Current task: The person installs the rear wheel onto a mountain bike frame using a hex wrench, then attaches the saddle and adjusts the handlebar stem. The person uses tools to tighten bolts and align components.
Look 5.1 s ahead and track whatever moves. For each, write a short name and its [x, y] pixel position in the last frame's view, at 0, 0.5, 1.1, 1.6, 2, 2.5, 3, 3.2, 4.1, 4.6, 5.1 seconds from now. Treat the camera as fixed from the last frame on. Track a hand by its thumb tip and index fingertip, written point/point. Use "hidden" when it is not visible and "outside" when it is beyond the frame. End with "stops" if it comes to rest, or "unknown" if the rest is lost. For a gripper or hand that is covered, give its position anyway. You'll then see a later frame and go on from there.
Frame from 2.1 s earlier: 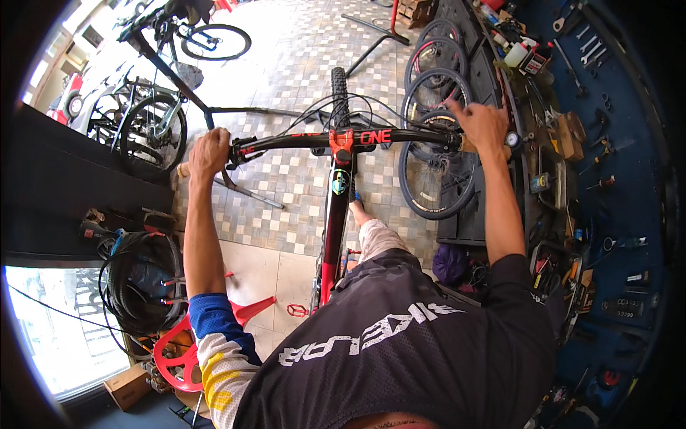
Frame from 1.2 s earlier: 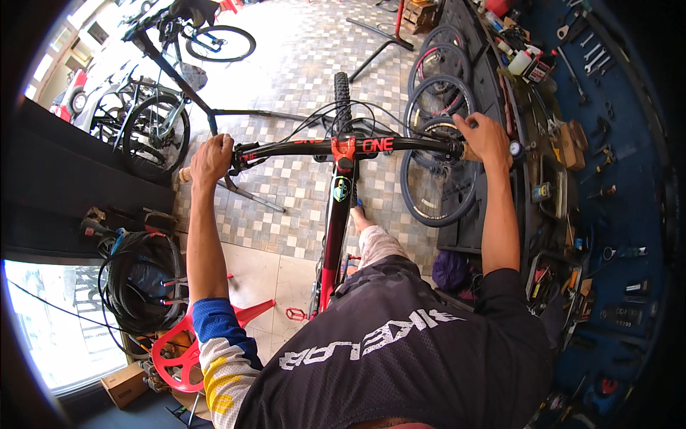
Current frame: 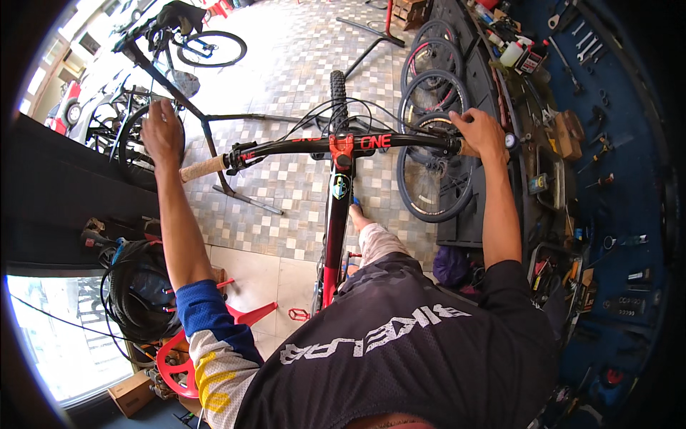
left hand: [181, 102]/[175, 107] [192, 116]/[188, 122] [227, 131]/[223, 146] [223, 129]/[218, 140] [223, 132]/[218, 142] [223, 132]/[218, 144] [223, 132]/[218, 144] [223, 132]/[217, 144] [223, 131]/[217, 144] [223, 131]/[217, 144] [219, 127]/[213, 137]
right hand: [451, 115]/[466, 122] [449, 111]/[464, 118] [451, 115]/[465, 124] [441, 107]/[456, 109] [449, 108]/[459, 112] [448, 109]/[458, 114] [446, 109]/[458, 113] [447, 96]/[463, 99] [440, 108]/[453, 110] stops

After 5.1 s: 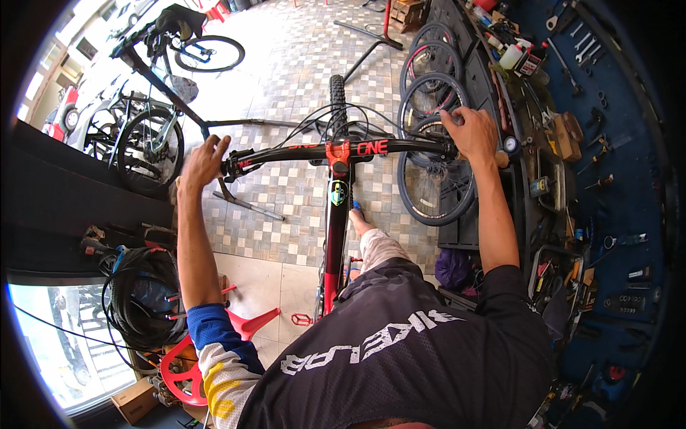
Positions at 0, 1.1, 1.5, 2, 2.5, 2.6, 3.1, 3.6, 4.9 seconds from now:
left hand: [223, 133]/[216, 143] [224, 127]/[221, 142] [224, 123]/[221, 139] [223, 122]/[221, 140] [224, 122]/[222, 138] [224, 122]/[222, 138] [218, 117]/[214, 133] [204, 114]/[201, 124] [222, 119]/[218, 137]

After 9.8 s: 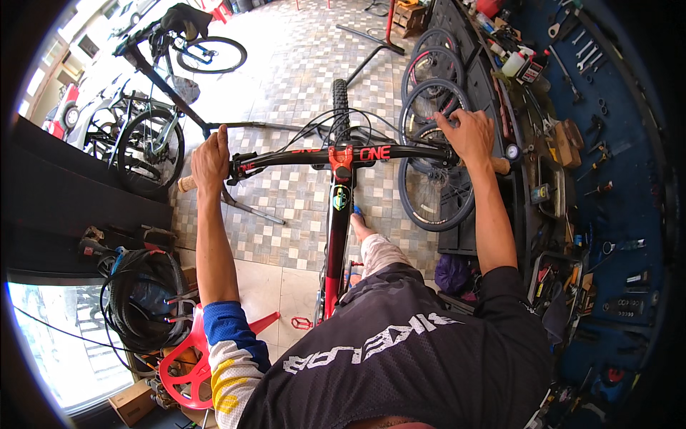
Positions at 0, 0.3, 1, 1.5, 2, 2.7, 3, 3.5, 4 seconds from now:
left hand: [223, 126]/[219, 149] [223, 126]/[219, 148] [200, 121]/[196, 140] [219, 124]/[214, 147] stops

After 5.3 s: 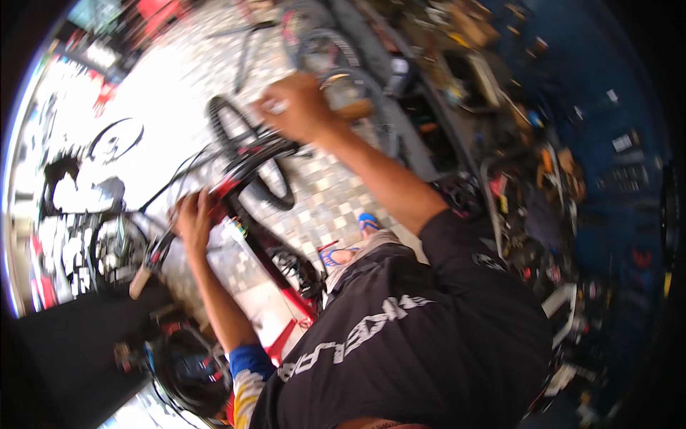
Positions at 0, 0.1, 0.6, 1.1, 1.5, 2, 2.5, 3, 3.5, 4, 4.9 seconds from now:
red and black mountain bike: [244, 236] [247, 237] [255, 234] [249, 237] [245, 247] [238, 251] [237, 260] stops
folding hex wrench tool: hidden hidden hidden hidden hidden hidden [390, 197] [266, 179] [264, 178] [266, 178] [274, 184]
left hand: [205, 191]/[206, 195] [205, 195]/[202, 196] [207, 182]/[206, 185] [210, 177]/[210, 179] [208, 182]/[212, 178] [208, 183]/[211, 177] [282, 221]/[288, 204] [246, 196]/[251, 179] [244, 196]/[249, 181] [246, 196]/[250, 183] [250, 193]/[252, 183]
right hand: [253, 111]/[266, 104] [255, 122]/[266, 116] [452, 189]/[460, 182] [524, 269]/[528, 262] [521, 262]/[528, 258] [535, 266]/[543, 259] [387, 206]/[379, 192] [271, 185]/[263, 175] [267, 184]/[259, 176] [267, 187]/[264, 173] [279, 193]/[264, 181]

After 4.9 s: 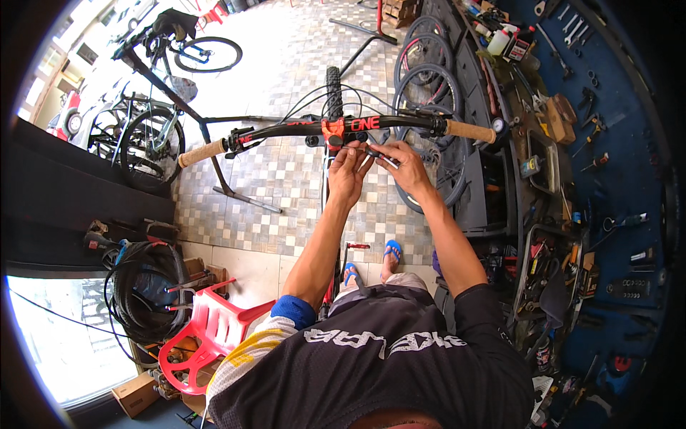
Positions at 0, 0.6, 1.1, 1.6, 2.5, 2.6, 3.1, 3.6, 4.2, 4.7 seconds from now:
left hand: [350, 149]/[355, 143] [347, 148]/[353, 141] [346, 149]/[351, 141] [347, 149]/[353, 142] [352, 154]/[358, 147] [352, 154]/[357, 147] [352, 150]/[356, 143] [348, 150]/[353, 142] [326, 151]/[331, 152] [333, 142]/[327, 139]
right hand: [377, 162]/[372, 145] [376, 157]/[371, 139] [373, 153]/[371, 138] [371, 140]/[375, 143] [377, 154]/[377, 147] [376, 156]/[376, 148] [377, 157]/[376, 144] [379, 157]/[371, 141] [370, 154]/[366, 140] [362, 144]/[366, 149]

